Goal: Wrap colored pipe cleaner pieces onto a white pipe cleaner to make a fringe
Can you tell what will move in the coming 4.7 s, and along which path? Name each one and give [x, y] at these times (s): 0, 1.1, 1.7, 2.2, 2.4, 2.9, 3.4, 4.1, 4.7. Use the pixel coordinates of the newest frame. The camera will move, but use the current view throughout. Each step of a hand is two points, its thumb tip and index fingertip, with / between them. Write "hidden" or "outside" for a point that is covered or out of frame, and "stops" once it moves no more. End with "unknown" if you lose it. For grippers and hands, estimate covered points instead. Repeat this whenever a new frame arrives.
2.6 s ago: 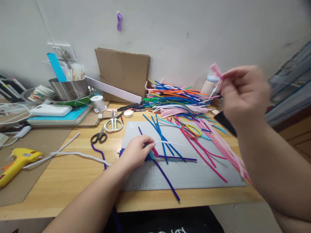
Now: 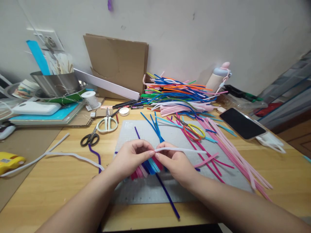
multicolored pipe cleaner fringe on white and purple stems: [145, 168] [144, 174] [147, 167] [148, 173] [144, 177] [147, 170] [146, 173] stops
light pink pipe cleaner: [198, 165] [192, 157] [179, 143] [174, 135] [177, 139] [172, 134] [171, 132] [153, 110] [154, 110]
left hand: [155, 153]/[153, 153] [155, 161]/[152, 161] [155, 155]/[151, 158] [157, 160]/[153, 163] [156, 158]/[151, 160] [154, 158]/[153, 161] [153, 156]/[151, 157] [155, 156]/[152, 153] [155, 155]/[154, 154]
right hand: [155, 153]/[157, 155] [155, 158]/[155, 161] [156, 158]/[153, 158] [158, 157]/[159, 167] [157, 158]/[157, 167] [156, 155]/[155, 160] [156, 158]/[154, 163] [154, 156]/[155, 159] [154, 156]/[157, 159]

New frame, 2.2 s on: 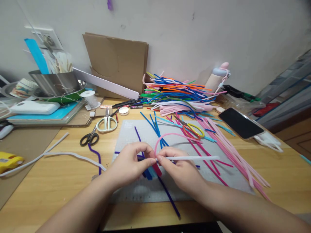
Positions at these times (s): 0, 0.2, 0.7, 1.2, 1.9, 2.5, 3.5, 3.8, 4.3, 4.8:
multicolored pipe cleaner fringe on white and purple stems: [148, 172] [145, 176] [147, 169] [146, 172] [144, 171] [144, 171] [150, 172] [143, 172] [142, 173] [141, 171]
light pink pipe cleaner: [174, 134] [177, 139] [172, 134] [171, 132] [153, 110] [154, 110] [129, 194] [142, 196] [148, 197] [141, 197]
left hand: [157, 159]/[153, 162] [156, 157]/[151, 159] [154, 157]/[153, 160] [153, 155]/[151, 157] [155, 155]/[152, 152] [155, 154]/[154, 153] [156, 157]/[156, 160] [158, 154]/[154, 153] [156, 155]/[153, 154] [154, 154]/[155, 153]
right hand: [158, 156]/[159, 165] [157, 157]/[157, 165] [156, 155]/[155, 159] [156, 157]/[154, 162] [154, 155]/[155, 158] [154, 156]/[157, 158] [157, 153]/[160, 156] [155, 154]/[157, 157] [154, 155]/[157, 158] [155, 155]/[158, 154]

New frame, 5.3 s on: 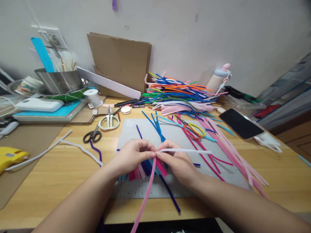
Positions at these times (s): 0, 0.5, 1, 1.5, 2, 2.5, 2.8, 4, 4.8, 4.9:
multicolored pipe cleaner fringe on white and purple stems: [143, 169] [137, 164] [137, 161] [140, 165] [142, 164] [143, 165] [144, 166] [143, 168] [141, 160] [141, 160]
light pink pipe cleaner: [147, 192] [145, 191] [180, 184] [176, 192] [178, 190] [178, 191] [173, 193] [172, 194] [185, 190] [185, 190]
left hand: [157, 154]/[157, 155] [148, 144]/[148, 148] [146, 140]/[145, 145] [151, 145]/[151, 150] [153, 149]/[154, 150] [155, 148]/[154, 149] [155, 150]/[155, 151] [157, 149]/[154, 154] [152, 142]/[150, 141] [153, 144]/[150, 146]
right hand: [157, 153]/[160, 153] [155, 153]/[162, 173] [157, 154]/[166, 168] [154, 154]/[157, 161] [156, 154]/[160, 163] [156, 154]/[164, 163] [154, 157]/[164, 167] [154, 156]/[160, 166] [153, 153]/[155, 155] [154, 153]/[155, 154]

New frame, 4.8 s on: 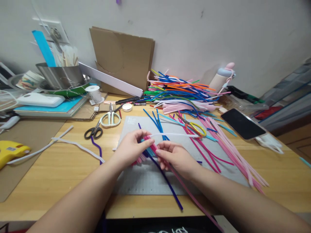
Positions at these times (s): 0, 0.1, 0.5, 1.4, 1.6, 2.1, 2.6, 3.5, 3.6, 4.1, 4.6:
multicolored pipe cleaner fringe on white and purple stems: [142, 157] [142, 157] [141, 155] [140, 157] [139, 157] [138, 157] [137, 159] [137, 160] [136, 166] stops
light pink pipe cleaner: [186, 188] [186, 188] [186, 184] [186, 184] [186, 185] [183, 187] [182, 187] [161, 163] [171, 143] [160, 134] [146, 129]
left hand: [154, 140]/[151, 138] [154, 142]/[151, 143] [153, 138]/[149, 141] [155, 144]/[153, 142] [154, 143]/[151, 146] [153, 141]/[151, 144] [153, 144]/[151, 146] [147, 147]/[146, 147] [149, 156]/[147, 156] [156, 152]/[153, 152] [155, 149]/[153, 149]
right hand: [154, 150]/[156, 152] [155, 150]/[156, 151] [157, 149]/[158, 151] [154, 150]/[156, 153] [154, 149]/[155, 150] [155, 154]/[157, 152] [155, 157]/[158, 155] [162, 174]/[156, 173] [162, 171]/[158, 169] [156, 156]/[160, 166] [154, 159]/[154, 168]

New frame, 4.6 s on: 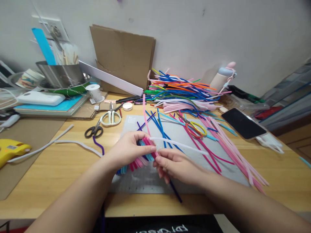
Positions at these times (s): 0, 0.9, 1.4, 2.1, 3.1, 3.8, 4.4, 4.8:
light pink pipe cleaner: [147, 128] [144, 118] [140, 112] [144, 113] [145, 115] [158, 126] [160, 123] [169, 123]
left hand: [156, 148]/[154, 147] [154, 140]/[150, 137] [153, 138]/[150, 138] [154, 140]/[152, 138] [154, 139]/[151, 137] [157, 153]/[156, 148] [156, 152]/[157, 152] [156, 153]/[156, 156]
right hand: [155, 158]/[155, 167] [155, 153]/[159, 163] [156, 150]/[159, 161] [155, 153]/[153, 161] [156, 152]/[156, 162] [157, 152]/[159, 156] [157, 152]/[159, 151] [157, 153]/[157, 152]

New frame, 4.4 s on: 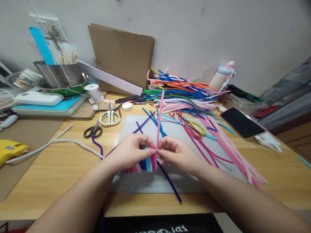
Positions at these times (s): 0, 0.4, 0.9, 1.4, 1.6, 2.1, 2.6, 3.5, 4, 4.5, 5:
multicolored pipe cleaner fringe on white and purple stems: [140, 166] [138, 168] [138, 169] [139, 169] [139, 169] [140, 169] [140, 169] [139, 170] [139, 170] [138, 168] [137, 157]
light pink pipe cleaner: [159, 123] [169, 123] [158, 125] [177, 191] [159, 174] [167, 193] [167, 193] [168, 192] [167, 193] [167, 191] [156, 145]
left hand: [155, 152]/[156, 152] [155, 152]/[155, 155] [156, 153]/[156, 157] [157, 155]/[157, 158] [157, 154]/[155, 156] [157, 153]/[156, 154] [156, 153]/[156, 153] [156, 155]/[155, 157] [157, 155]/[156, 158] [155, 150]/[154, 153] [150, 137]/[148, 139]
right hand: [156, 152]/[159, 151] [157, 153]/[157, 152] [158, 153]/[159, 151] [158, 155]/[159, 155] [158, 154]/[158, 153] [156, 157]/[159, 150] [156, 156]/[159, 156] [163, 155]/[159, 156] [159, 154]/[160, 156] [162, 151]/[161, 147] [155, 151]/[153, 157]

